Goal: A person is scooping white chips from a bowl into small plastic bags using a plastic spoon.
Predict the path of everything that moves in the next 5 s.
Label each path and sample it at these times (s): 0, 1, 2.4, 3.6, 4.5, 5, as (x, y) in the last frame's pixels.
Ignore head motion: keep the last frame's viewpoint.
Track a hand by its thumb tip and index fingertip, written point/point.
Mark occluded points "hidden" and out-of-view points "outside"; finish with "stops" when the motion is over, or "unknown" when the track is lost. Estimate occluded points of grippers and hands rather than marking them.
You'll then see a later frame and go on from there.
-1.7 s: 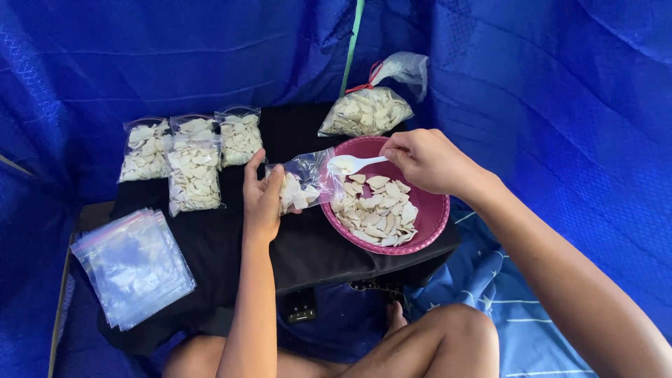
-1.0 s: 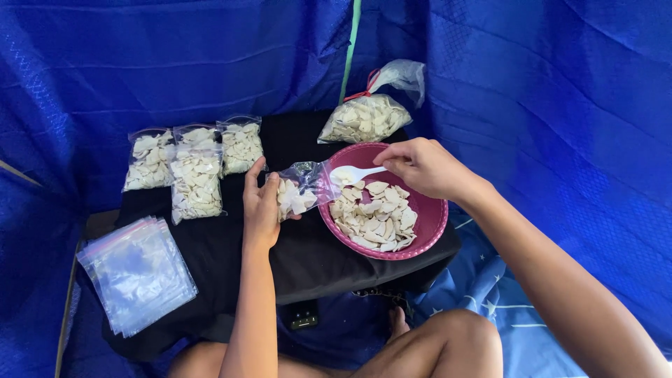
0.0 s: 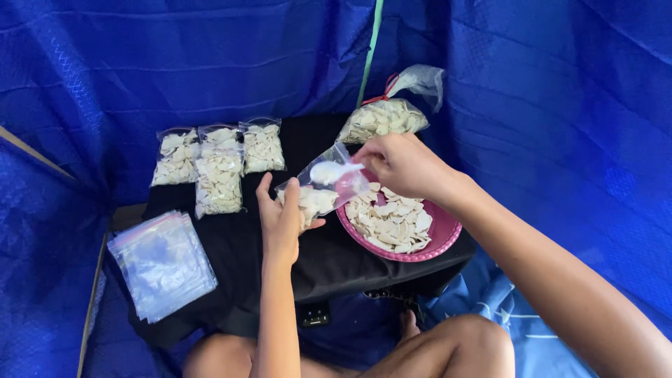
white plastic spoon: (344, 169) (391, 222) (382, 217) (377, 214) (379, 193) (373, 208)
small clear zip bag partly filled with chips: (320, 189) (317, 208) (317, 210) (312, 216) (311, 228) (312, 231)
left hand: (293, 180)/(267, 175) (292, 203)/(272, 189) (291, 206)/(270, 192) (286, 211)/(266, 198) (287, 221)/(265, 204) (289, 221)/(268, 203)
right hand: (367, 165)/(360, 169) (398, 219)/(397, 224) (394, 215)/(390, 219) (390, 214)/(387, 216) (404, 192)/(397, 192) (395, 203)/(387, 205)

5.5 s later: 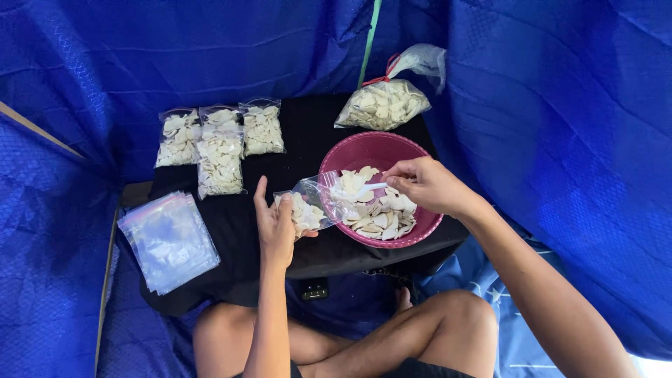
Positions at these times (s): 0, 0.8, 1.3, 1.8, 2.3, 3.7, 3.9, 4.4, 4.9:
white plastic spoon: (371, 187) (355, 183) (332, 160) (377, 201) (371, 190) (400, 192) (409, 200) (397, 207) (397, 207)
small clear zip bag partly filled with chips: (309, 206) (313, 204) (305, 192) (306, 195) (307, 198) (310, 200) (313, 198) (378, 278) (374, 291)
left hand: (286, 198)/(262, 179) (291, 196)/(264, 182) (281, 195)/(262, 185) (280, 198)/(255, 187) (279, 200)/(255, 186) (292, 199)/(264, 179) (293, 197)/(267, 177) (350, 267)/(326, 233) (351, 281)/(333, 252)
right hand: (392, 184)/(383, 186) (378, 177)/(370, 177) (352, 157)/(355, 162) (396, 198)/(393, 198) (398, 189)/(391, 190) (422, 193)/(416, 192) (428, 198)/(422, 199) (427, 280)/(410, 272) (414, 288)/(402, 278)

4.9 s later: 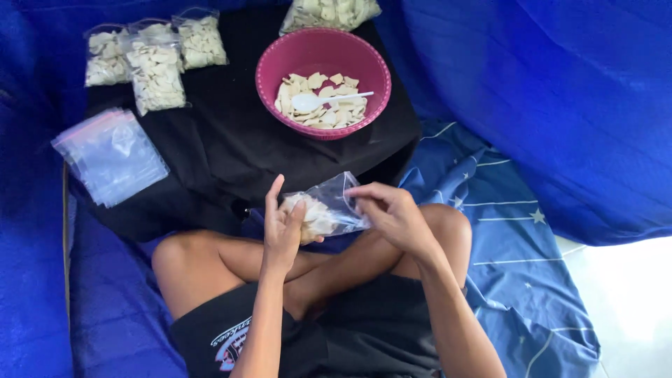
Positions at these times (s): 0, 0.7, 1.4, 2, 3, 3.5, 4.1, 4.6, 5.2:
small clear zip bag partly filled with chips: (322, 210) (331, 213) (318, 210) (327, 223) (335, 227) (328, 221) (335, 226) (308, 222) (223, 121)
left hand: (300, 204)/(279, 177) (344, 239)/(334, 216) (302, 216)/(308, 220) (311, 222)/(313, 203) (317, 224)/(302, 197) (312, 219)/(298, 193) (349, 277)/(313, 196) (338, 235)/(317, 193) (237, 118)/(198, 60)
right hand: (361, 202)/(348, 193) (349, 215)/(351, 178) (354, 217)/(362, 194) (357, 232)/(341, 224) (353, 219)/(353, 223) (344, 218)/(338, 218) (333, 212)/(340, 239) (330, 209)/(317, 206) (338, 106)/(332, 103)

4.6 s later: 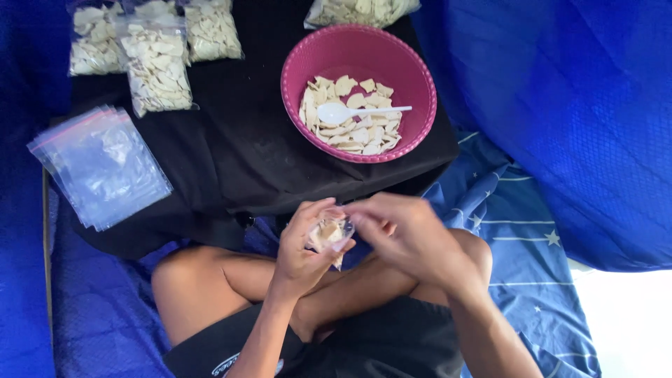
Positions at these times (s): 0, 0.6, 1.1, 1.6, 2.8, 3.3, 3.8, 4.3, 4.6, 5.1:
white plastic spoon: (356, 111) (340, 95) (355, 78) (333, 57) (344, 56) (344, 47) (332, 70) (335, 85) (335, 65) (362, 51)
small clear zip bag partly filled with chips: (331, 233) (242, 116) (259, 97) (266, 100) (260, 98) stops
left hand: (360, 247)/(338, 200) (260, 115)/(216, 45) (305, 128)/(255, 31) (312, 129)/(251, 36) (307, 123)/(248, 37) (302, 114)/(240, 31) (304, 120)/(240, 32) (304, 118)/(240, 32) stops
right hand: (359, 223)/(344, 218) (360, 105)/(352, 100) (369, 88)/(361, 89) (372, 70)/(362, 79) (366, 67)/(357, 66) (365, 53)/(362, 56) (347, 78)/(341, 76) (350, 89)/(343, 91) (357, 74)/(347, 70) (379, 57)/(373, 56)

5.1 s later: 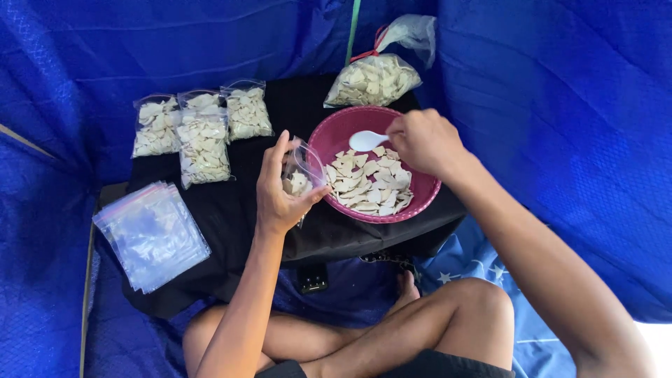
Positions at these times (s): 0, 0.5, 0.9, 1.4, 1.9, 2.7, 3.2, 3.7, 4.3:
white plastic spoon: (381, 138) (362, 161) (349, 147) (411, 171) (412, 177) stops
small clear zip bag partly filled with chips: (300, 175) (302, 177) (305, 177) (356, 203) (493, 248) (494, 275) (500, 281) (481, 275) (469, 286)
left hand: (334, 189)/(285, 131) (335, 192)/(288, 131) (338, 192)/(292, 134) (389, 217)/(331, 158) (532, 267)/(518, 210) (544, 274)/(534, 275) (543, 272)/(537, 275) (495, 291)/(480, 228) (467, 280)/(470, 279)
right hand: (395, 139)/(390, 138) (376, 165)/(370, 162) (367, 151)/(360, 146) (426, 167)/(420, 156) (481, 274)/(479, 248) (476, 286)/(475, 268) (465, 290)/(483, 262) (476, 283)/(480, 261) (495, 279)/(494, 277)

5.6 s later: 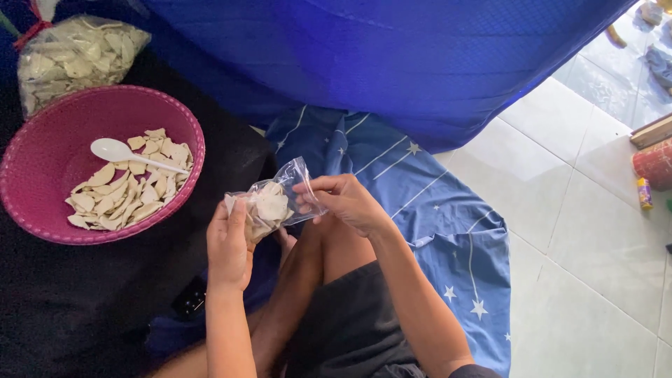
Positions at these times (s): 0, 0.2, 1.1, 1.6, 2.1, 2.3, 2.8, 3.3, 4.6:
small clear zip bag partly filled with chips: (273, 202) (278, 203) (280, 207) (281, 201) (270, 190) (262, 186) (264, 186) (268, 188) (278, 197)
left hand: (240, 200)/(247, 190) (255, 200)/(249, 189) (259, 197)/(259, 190) (262, 195)/(260, 195) (260, 196)/(253, 192) (263, 199)/(232, 179) (273, 207)/(242, 183) (260, 205)/(225, 184) (276, 218)/(246, 180)
right hand: (306, 196)/(299, 189) (309, 191)/(302, 178) (302, 197)/(295, 188) (305, 201)/(302, 185) (323, 154)/(298, 171) (303, 185)/(300, 190) (302, 183)/(301, 189) (304, 183)/(304, 193) (308, 198)/(297, 181)

